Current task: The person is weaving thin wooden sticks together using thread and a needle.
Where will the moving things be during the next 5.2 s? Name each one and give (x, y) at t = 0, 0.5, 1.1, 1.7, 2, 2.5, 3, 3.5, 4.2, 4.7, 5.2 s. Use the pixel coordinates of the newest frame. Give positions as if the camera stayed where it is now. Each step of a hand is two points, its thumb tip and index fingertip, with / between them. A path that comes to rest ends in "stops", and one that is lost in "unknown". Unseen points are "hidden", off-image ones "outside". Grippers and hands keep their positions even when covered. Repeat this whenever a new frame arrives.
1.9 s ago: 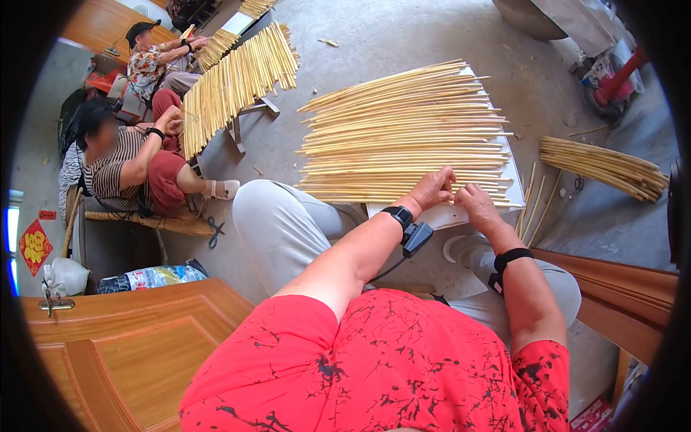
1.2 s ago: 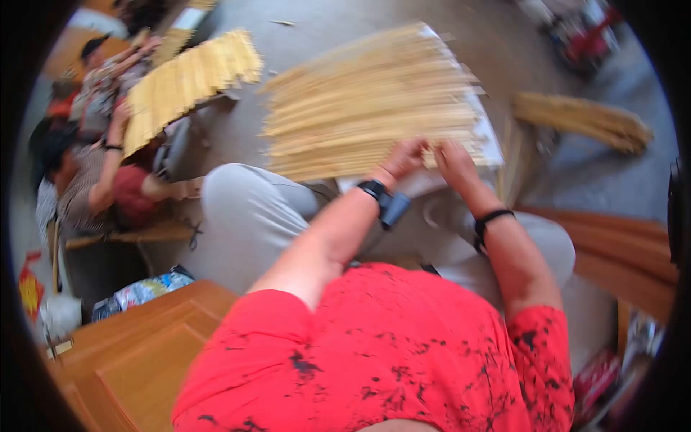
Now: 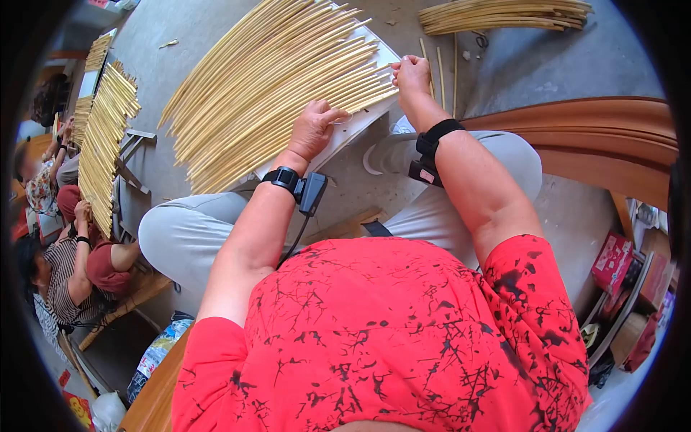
woven mat of thin wooden sticks: (272, 91) (275, 91) (269, 92) (255, 87) (263, 94) (266, 91) (276, 84) (275, 85) (272, 86) (271, 80) (277, 78)
needle with white thread: (393, 66) (405, 58) (386, 60) (355, 104) (367, 109) (366, 110) (349, 119) (359, 132) (359, 123) (357, 109) (357, 103)
left hand: (329, 119)/(345, 115) (331, 118)/(349, 112) (331, 119)/(346, 114) (311, 97)/(310, 83) (323, 107)/(315, 77) (325, 106)/(317, 78) (330, 106)/(320, 79) (345, 107)/(321, 80) (346, 107)/(322, 81) (348, 103)/(324, 81) (309, 70)/(295, 57)
right hand: (404, 54)/(401, 56) (408, 45)/(407, 43) (382, 50)/(385, 52) (355, 95)/(361, 98) (371, 103)/(376, 103) (369, 105)/(368, 109) (349, 107)/(350, 113) (360, 126)/(364, 129) (360, 122)/(364, 119) (358, 96)/(359, 100) (356, 99)/(360, 106)

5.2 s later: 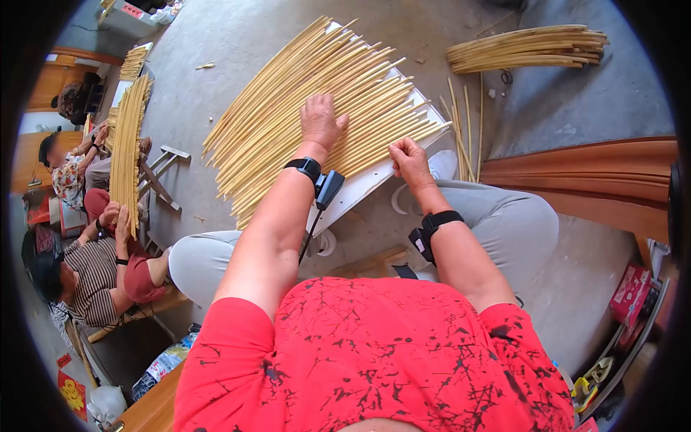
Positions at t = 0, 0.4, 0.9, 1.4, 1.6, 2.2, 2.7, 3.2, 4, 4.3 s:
left hand: (346, 112)/(333, 100) (343, 105)/(335, 95) (344, 103)/(340, 102) (350, 108)/(340, 104) (350, 109)/(342, 107) (344, 104)/(339, 103) (344, 106)/(341, 106) (348, 108)/(340, 106) (355, 116)/(347, 108) (356, 118)/(348, 112)

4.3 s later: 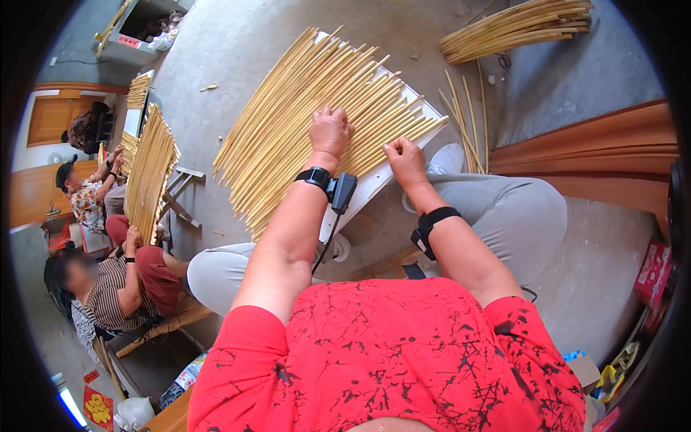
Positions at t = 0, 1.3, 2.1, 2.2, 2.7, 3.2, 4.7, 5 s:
left hand: (351, 124)/(344, 119) (354, 123)/(343, 114) (356, 127)/(345, 114) (359, 128)/(347, 114) (361, 132)/(346, 116) (362, 134)/(349, 115) (380, 146)/(369, 135) (378, 146)/(366, 135)

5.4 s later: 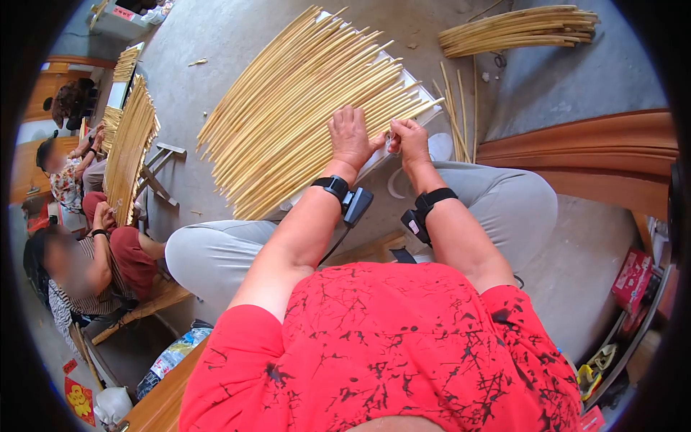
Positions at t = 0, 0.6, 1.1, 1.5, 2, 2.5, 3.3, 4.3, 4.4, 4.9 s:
needle with white thread: (390, 138) (392, 130) (391, 130) (390, 132) (389, 129) (389, 130) (390, 131) (393, 151) (393, 152) (419, 141)
left hand: (382, 131)/(364, 114) (389, 130)/(372, 99) (361, 97)/(337, 71) (353, 87)/(324, 65) (310, 71)/(289, 58) (343, 91)/(331, 71) (384, 133)/(375, 101) (390, 130)/(388, 141) (392, 132)/(390, 141) (389, 140)/(393, 145)
right hand: (392, 117)/(393, 125) (390, 121)/(392, 129) (390, 123)/(395, 130) (388, 125)/(394, 131) (388, 123)/(393, 130) (388, 122)/(393, 131) (398, 117)/(397, 123) (398, 153)/(403, 149) (399, 155)/(403, 150) (421, 139)/(424, 136)

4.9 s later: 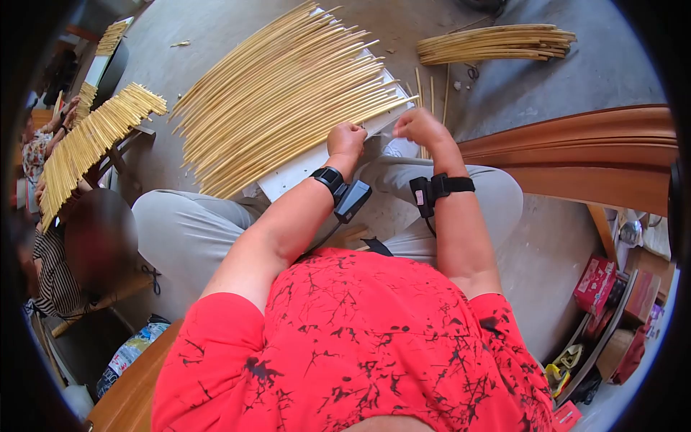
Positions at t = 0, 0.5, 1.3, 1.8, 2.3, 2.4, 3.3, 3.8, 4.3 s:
needle with white thread: (392, 133) (420, 139) (379, 134) (358, 120) (353, 115) (354, 115) (364, 120) stops
left hand: (363, 130)/(366, 135) (361, 122)/(367, 129) (358, 132)/(359, 135) (349, 117)/(346, 118) (348, 116)/(344, 113) (348, 118)/(345, 116) (351, 119)/(350, 119) (363, 124)/(361, 122) (365, 122)/(360, 124)
right hand: (395, 130)/(398, 128) (434, 149)/(435, 144) (387, 137)/(386, 137) (365, 118)/(366, 119) (359, 117)/(357, 110) (359, 114)/(357, 109) (375, 101)/(373, 103) (377, 100)/(377, 100) (380, 99)/(379, 100)

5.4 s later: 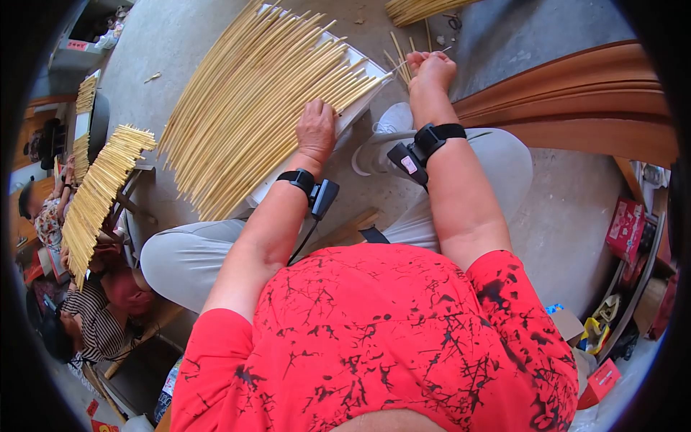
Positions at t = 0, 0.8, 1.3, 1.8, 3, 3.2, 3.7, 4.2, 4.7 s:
needle with white thread: (438, 53) (455, 43) (461, 40) (446, 17) (336, 108) stops
left hand: (336, 111)/(332, 111) (335, 113)/(331, 112) (335, 113)/(332, 112) (334, 113)/(334, 111) (318, 107)/(315, 106) (320, 105)/(316, 104) (322, 105)/(319, 104) (325, 110)/(322, 108) (325, 110)/(323, 108)
right hand: (429, 54)/(430, 51) (455, 42)/(454, 40) (461, 39)/(460, 36) (458, 13)/(456, 11) (343, 104)/(340, 104) (344, 105)/(341, 105) (343, 107)/(342, 106) (338, 106)/(335, 102) (336, 104)/(336, 102)

